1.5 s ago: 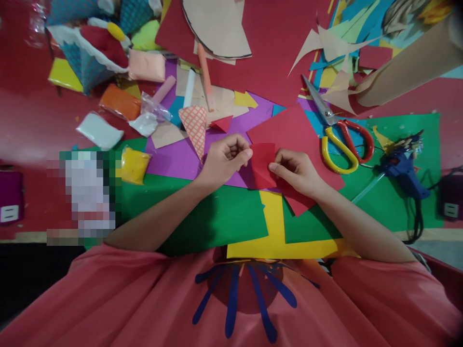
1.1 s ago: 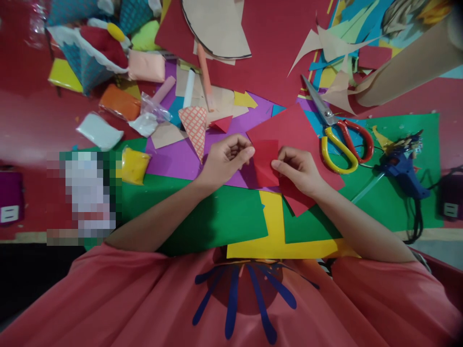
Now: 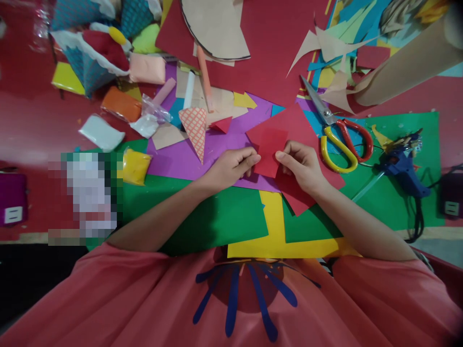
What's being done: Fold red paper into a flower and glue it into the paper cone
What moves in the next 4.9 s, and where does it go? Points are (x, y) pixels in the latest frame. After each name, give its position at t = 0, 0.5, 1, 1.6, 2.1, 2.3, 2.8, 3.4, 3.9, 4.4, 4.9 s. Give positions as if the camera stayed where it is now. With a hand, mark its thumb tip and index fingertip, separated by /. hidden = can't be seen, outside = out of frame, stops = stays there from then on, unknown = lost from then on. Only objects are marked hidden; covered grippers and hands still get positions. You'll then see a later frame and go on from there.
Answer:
left hand: (266, 154)/(249, 170) (267, 158)/(249, 170) (262, 163)/(250, 171) (259, 159)/(246, 174) (259, 144)/(246, 164) (259, 145)/(246, 165) (262, 152)/(246, 170) (272, 183)/(270, 146) (252, 143)/(238, 155) stops
right hand: (275, 152)/(287, 164) (276, 149)/(286, 161) (279, 146)/(286, 158) (269, 158)/(278, 167) (276, 151)/(277, 163) (275, 153)/(277, 164) (280, 148)/(280, 165) (267, 165)/(273, 173) (275, 152)/(287, 164) (281, 142)/(292, 155) (280, 141)/(292, 154)

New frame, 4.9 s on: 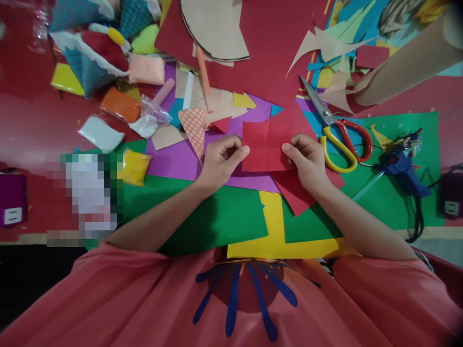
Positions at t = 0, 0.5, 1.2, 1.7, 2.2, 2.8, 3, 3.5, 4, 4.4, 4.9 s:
small red folding paper: (268, 147) (272, 152) (280, 161) (279, 169) (280, 163) (277, 169) (277, 169) (274, 162) (274, 159) (281, 147) (272, 151)
left hand: (254, 144)/(236, 158) (263, 157)/(250, 157) (259, 166)/(270, 156) (259, 166)/(265, 169) (260, 167)/(260, 173) (261, 166)/(256, 168) (259, 165)/(254, 171) (263, 160)/(254, 170) (273, 156)/(256, 170) (263, 148)/(266, 152) (267, 157)/(269, 146)
right hand: (279, 141)/(291, 154) (268, 157)/(279, 168) (274, 154)/(280, 160) (272, 167)/(271, 170) (275, 154)/(277, 159) (268, 164)/(270, 168) (267, 164)/(267, 166) (267, 156)/(270, 160) (260, 153)/(269, 162) (270, 142)/(277, 153) (266, 149)/(273, 158)

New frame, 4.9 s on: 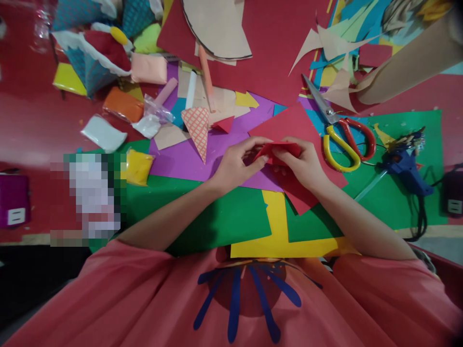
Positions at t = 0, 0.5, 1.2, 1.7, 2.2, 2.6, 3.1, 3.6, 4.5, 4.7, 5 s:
small red folding paper: (275, 150) (278, 148) (280, 150) (273, 147) (278, 166) (274, 164) (272, 161) (268, 165) (277, 161) (269, 164) (274, 161)
left hand: (270, 157)/(272, 145) (262, 151)/(269, 146) (260, 155)/(270, 149) (256, 149)/(262, 140) (256, 166)/(273, 162) (253, 160)/(269, 157) (255, 162)/(268, 153) (266, 164)/(263, 168) (257, 152)/(255, 161) (262, 159)/(260, 165) (257, 155)/(257, 163)
right hand: (269, 148)/(277, 157) (269, 151)/(275, 154) (270, 156)/(271, 158) (281, 143)/(269, 146) (277, 154)/(271, 152) (274, 156)/(274, 155) (278, 154)/(276, 159) (270, 164)/(267, 170) (279, 148)/(282, 155) (269, 158)/(271, 165) (275, 150)/(278, 157)

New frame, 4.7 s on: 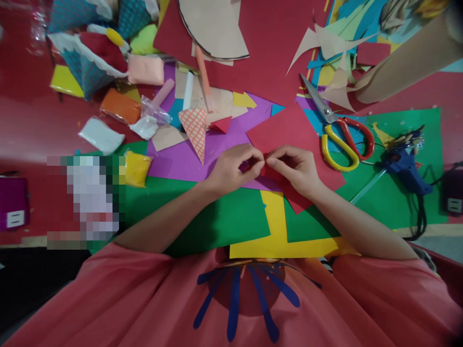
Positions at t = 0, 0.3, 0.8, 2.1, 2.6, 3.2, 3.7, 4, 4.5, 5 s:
small red folding paper: (267, 164) (272, 161) (273, 162) (274, 155) (274, 153) (274, 154) (274, 153) (275, 154) (276, 154) (273, 164)
left hand: (260, 160)/(258, 166) (255, 156)/(255, 164) (263, 159)/(262, 160) (256, 151)/(258, 151) (256, 155)/(257, 154) (258, 163)/(264, 162) (258, 161)/(262, 161) (261, 163)/(264, 164) (259, 166)/(274, 165) (260, 169)/(265, 169)
right hand: (267, 158)/(269, 165) (272, 150)/(276, 157) (272, 153)/(274, 160) (285, 154)/(284, 120) (283, 154)/(283, 126) (269, 165)/(264, 161) (269, 163)/(265, 163) (267, 167)/(264, 163) (272, 160)/(262, 153) (268, 165)/(269, 154)

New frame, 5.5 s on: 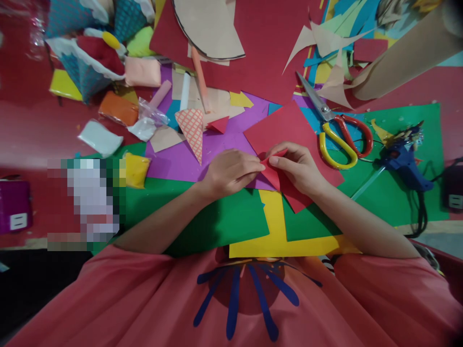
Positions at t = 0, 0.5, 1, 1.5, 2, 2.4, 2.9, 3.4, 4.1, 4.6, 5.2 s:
small red folding paper: (270, 171) (267, 158) (266, 159) (266, 159) (266, 158) (271, 158) (268, 154) (264, 167) (252, 165) (262, 163) (262, 172)
left hand: (260, 170)/(264, 171) (253, 161)/(258, 161) (254, 162)/(257, 162) (256, 164)/(256, 164) (256, 161)/(259, 162) (256, 155)/(252, 153) (258, 155)/(253, 160) (261, 162)/(255, 170) (260, 148)/(245, 158) (263, 159)/(255, 165) (261, 166)/(252, 173)
right hand: (267, 160)/(269, 159) (286, 145)/(281, 143) (273, 163)/(265, 162) (275, 160)/(268, 163) (270, 162)/(266, 164) (272, 155)/(275, 157) (266, 157)/(278, 154) (261, 161)/(264, 162) (262, 168)/(275, 180) (260, 167)/(270, 175) (264, 166)/(266, 169)

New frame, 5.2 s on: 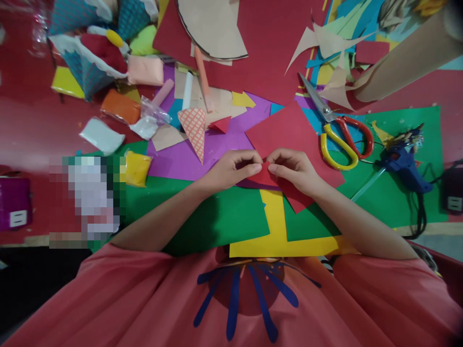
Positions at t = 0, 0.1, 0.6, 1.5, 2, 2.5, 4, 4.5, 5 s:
small red folding paper: (264, 173) (264, 173) (262, 174) (259, 168) (260, 165) (261, 161) (253, 157) (263, 153) (262, 161)
left hand: (263, 166)/(253, 173) (262, 167)/(254, 172) (260, 169)/(256, 172) (262, 170)/(254, 176) (266, 161)/(263, 155) (265, 160)/(266, 156) (252, 157)/(254, 160) (263, 156)/(260, 145) (259, 155)/(266, 155)
right hand: (266, 166)/(268, 169) (266, 166)/(268, 168) (263, 172)/(267, 175) (267, 165)/(270, 171) (267, 160)/(272, 167) (268, 157)/(273, 165) (261, 164)/(264, 175) (271, 152)/(275, 157) (273, 151)/(272, 156)

